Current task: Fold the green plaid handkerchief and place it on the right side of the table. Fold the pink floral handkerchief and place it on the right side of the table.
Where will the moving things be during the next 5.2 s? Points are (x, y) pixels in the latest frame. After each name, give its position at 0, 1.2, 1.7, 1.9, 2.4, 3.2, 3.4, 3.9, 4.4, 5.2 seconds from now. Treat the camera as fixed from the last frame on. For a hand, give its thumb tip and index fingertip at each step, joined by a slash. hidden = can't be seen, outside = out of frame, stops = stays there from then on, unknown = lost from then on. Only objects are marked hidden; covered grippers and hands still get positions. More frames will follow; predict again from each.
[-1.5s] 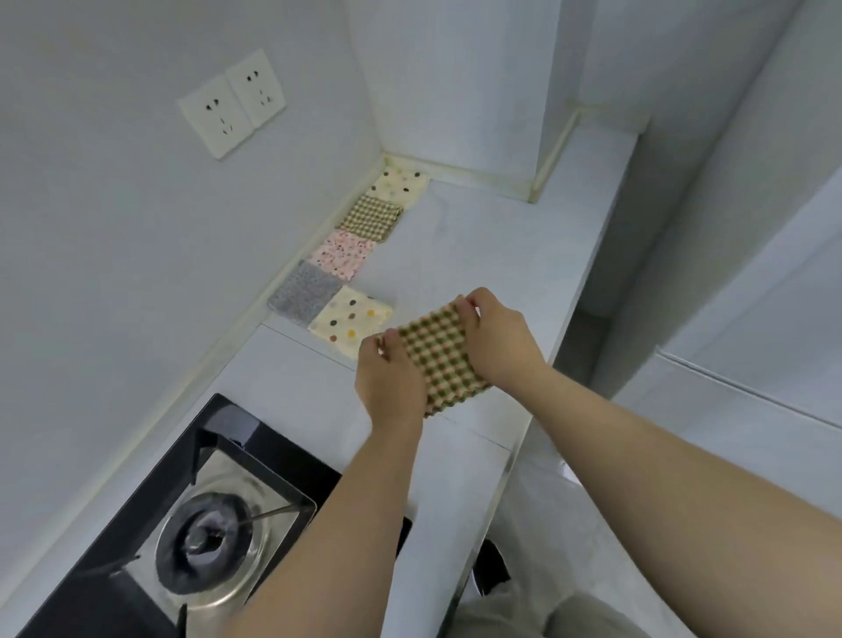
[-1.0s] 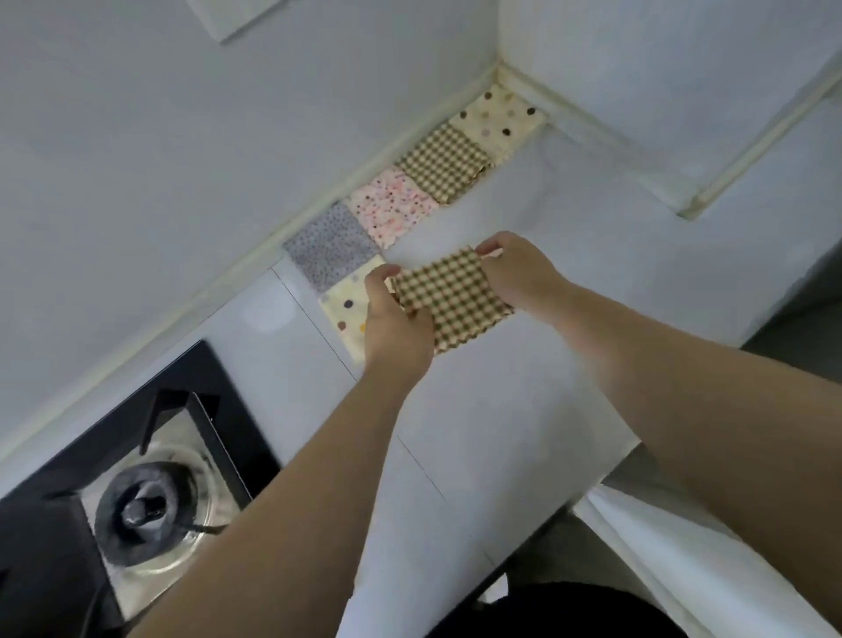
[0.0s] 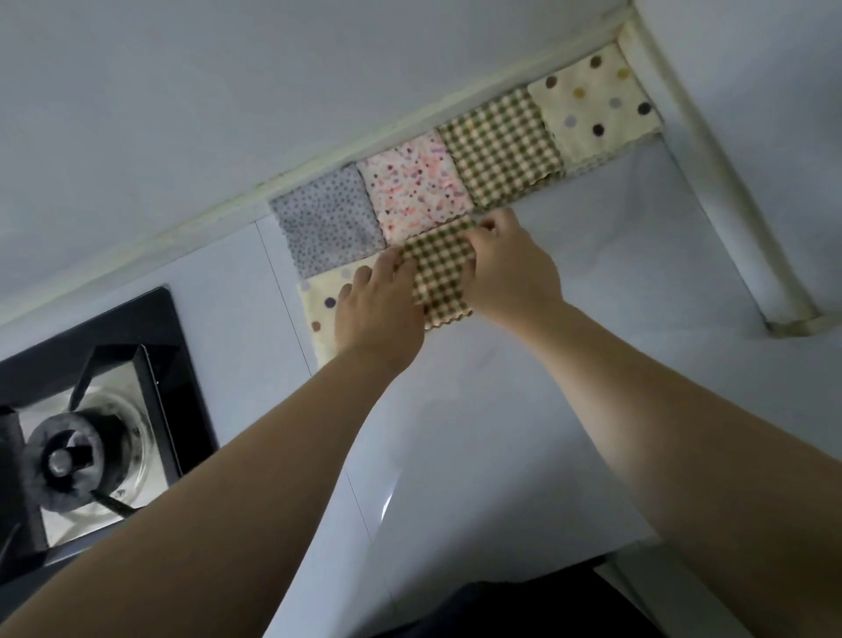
green plaid handkerchief: (443, 272) (302, 535) hidden hidden hidden hidden hidden hidden hidden hidden
left hand: (417, 302)/(408, 257) outside outside outside outside outside outside outside outside outside
right hand: (477, 258)/(474, 247) (129, 624)/(119, 626) outside outside outside outside outside outside outside outside

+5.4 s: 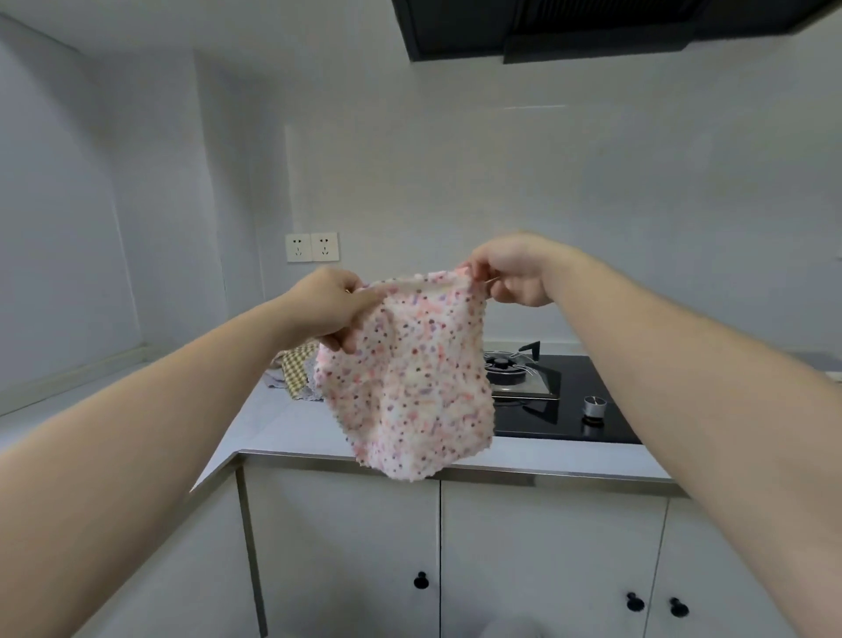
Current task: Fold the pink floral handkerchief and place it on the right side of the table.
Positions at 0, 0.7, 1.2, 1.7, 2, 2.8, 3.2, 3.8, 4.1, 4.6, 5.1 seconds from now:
pink floral handkerchief: (410, 371) (382, 337) (364, 409) (327, 382) (329, 441) (335, 440) (335, 436) (337, 432) (336, 431) (329, 424) (326, 411)
left hand: (385, 289)/(363, 311) (331, 288)/(309, 296) (303, 348)/(297, 352) (265, 369)/(262, 371) (270, 434)/(268, 437) (288, 421)/(286, 416) (287, 418)/(283, 418) (287, 410)/(289, 403) (287, 410)/(284, 406) (277, 391)/(278, 391) (270, 382)/(271, 388)
right hand: (482, 279)/(461, 278) (462, 291)/(446, 290) (436, 330)/(419, 334) (397, 349)/(381, 359) (402, 398)/(390, 414) (391, 407)/(386, 406) (378, 409)/(385, 408) (383, 404)/(383, 394) (385, 400)/(386, 396) (379, 400)/(383, 395) (378, 384)/(386, 386)

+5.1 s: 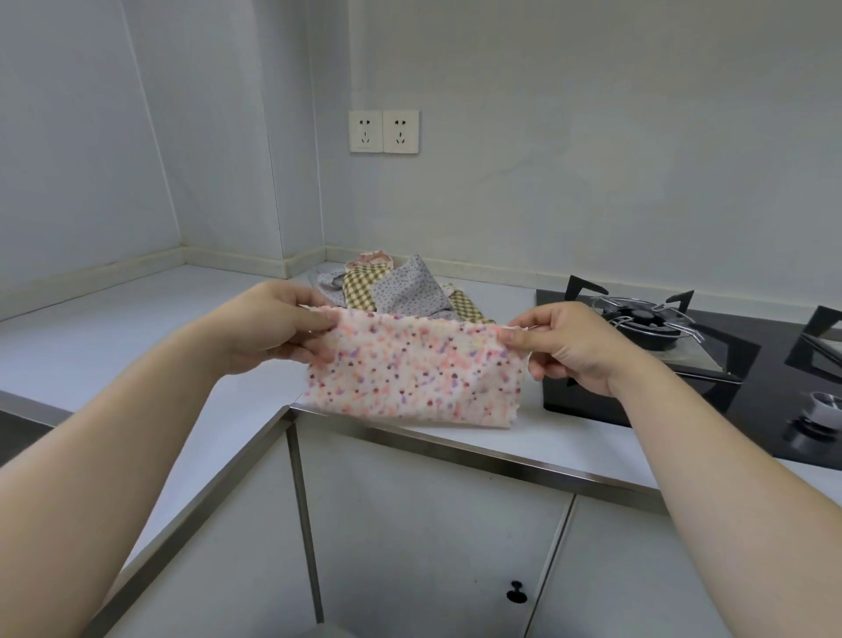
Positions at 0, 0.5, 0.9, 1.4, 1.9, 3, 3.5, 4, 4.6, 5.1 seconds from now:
pink floral handkerchief: (413, 368) (424, 327) (429, 381) (425, 386) (422, 388) (433, 389) (441, 393) (482, 381) (463, 408) (443, 395)
left hand: (336, 318)/(336, 325) (360, 313)/(353, 330) (376, 384)/(362, 383) (367, 413)/(354, 405) (411, 372)/(412, 370) (464, 378)/(444, 349) (507, 401)/(471, 363) (542, 431)/(523, 393) (467, 363)/(461, 371) (443, 365)/(442, 369)
right hand: (500, 339)/(504, 340) (502, 329)/(509, 327) (494, 406)/(506, 408) (488, 402)/(511, 410) (418, 372)/(417, 363) (494, 376)/(509, 385) (505, 359)/(517, 341) (527, 346)/(509, 345) (508, 403)/(468, 366) (485, 365)/(485, 349)

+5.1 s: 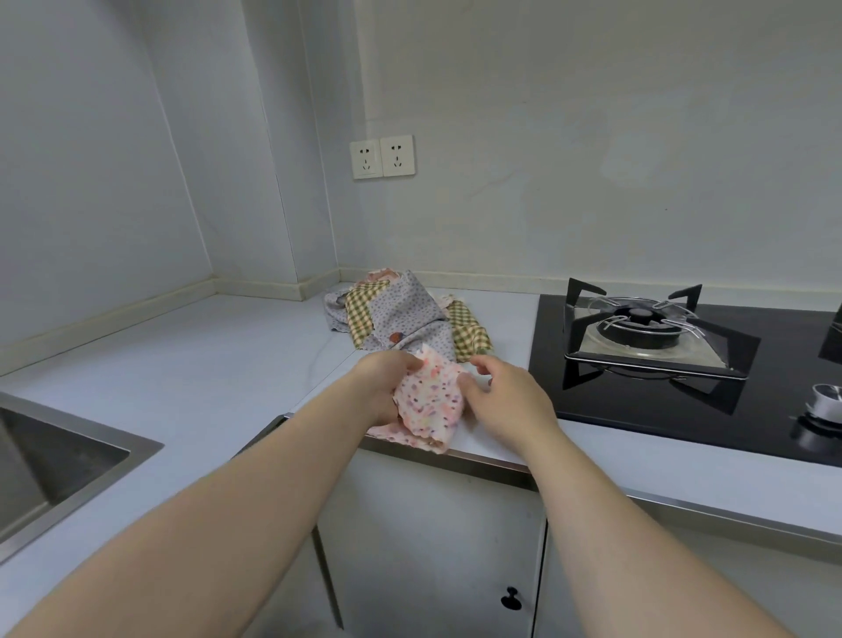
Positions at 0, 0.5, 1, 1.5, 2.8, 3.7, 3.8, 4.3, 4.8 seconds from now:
pink floral handkerchief: (424, 401) (406, 403) (402, 409) (401, 401) (231, 352) (378, 338) (377, 336) (373, 347) (373, 335)
left hand: (423, 372)/(424, 376) (383, 370)/(385, 376) (385, 369)/(386, 382) (395, 345)/(399, 340) (252, 222)/(275, 199) (304, 235)/(307, 271) (276, 233)/(301, 279) (263, 214)/(284, 282) (252, 212)/(278, 288)
right hand: (460, 370)/(465, 355) (456, 371)/(459, 368) (445, 380)/(453, 374) (442, 381)/(446, 372) (259, 341)/(294, 385) (499, 238)/(469, 271) (496, 232)/(473, 270) (454, 232)/(435, 308) (476, 223)/(454, 282)

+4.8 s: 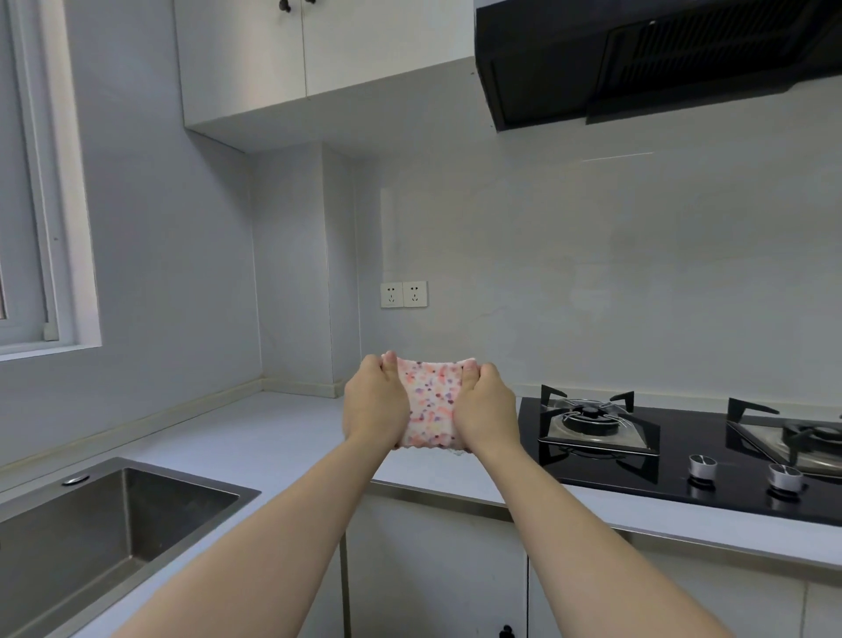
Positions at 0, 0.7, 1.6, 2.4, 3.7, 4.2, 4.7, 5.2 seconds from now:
pink floral handkerchief: (430, 404) (478, 422) outside outside outside outside outside outside
left hand: (383, 349)/(389, 381) (444, 380)/(451, 400) outside outside outside outside outside outside
right hand: (476, 356)/(466, 381) (511, 386)/(502, 398) outside outside outside outside outside outside

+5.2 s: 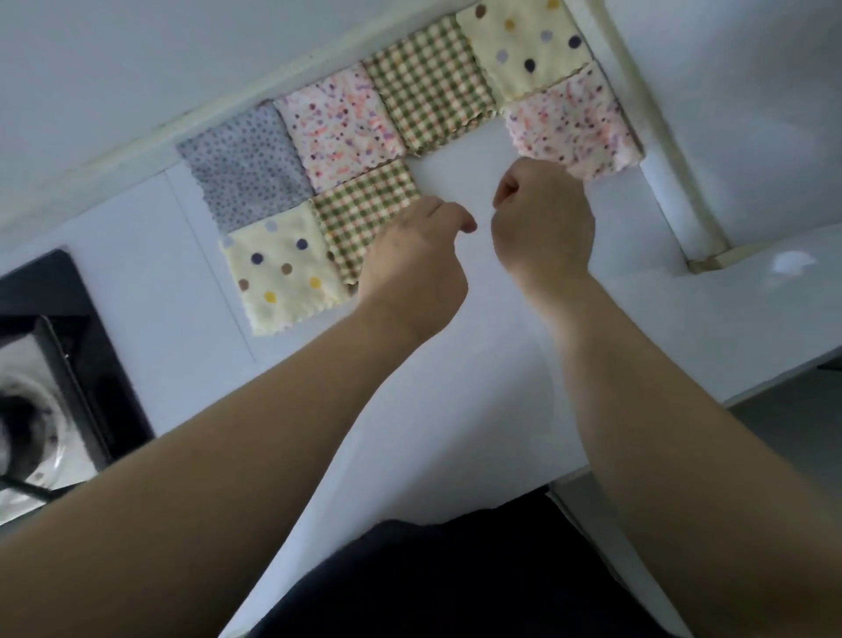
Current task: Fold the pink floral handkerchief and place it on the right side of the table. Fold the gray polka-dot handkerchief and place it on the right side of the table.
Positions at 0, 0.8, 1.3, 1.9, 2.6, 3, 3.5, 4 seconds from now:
left hand: (428, 250)/(465, 221) outside/(85, 621) outside outside outside outside outside outside
right hand: (526, 199)/(504, 199) (120, 559)/(110, 561) outside outside outside outside outside outside

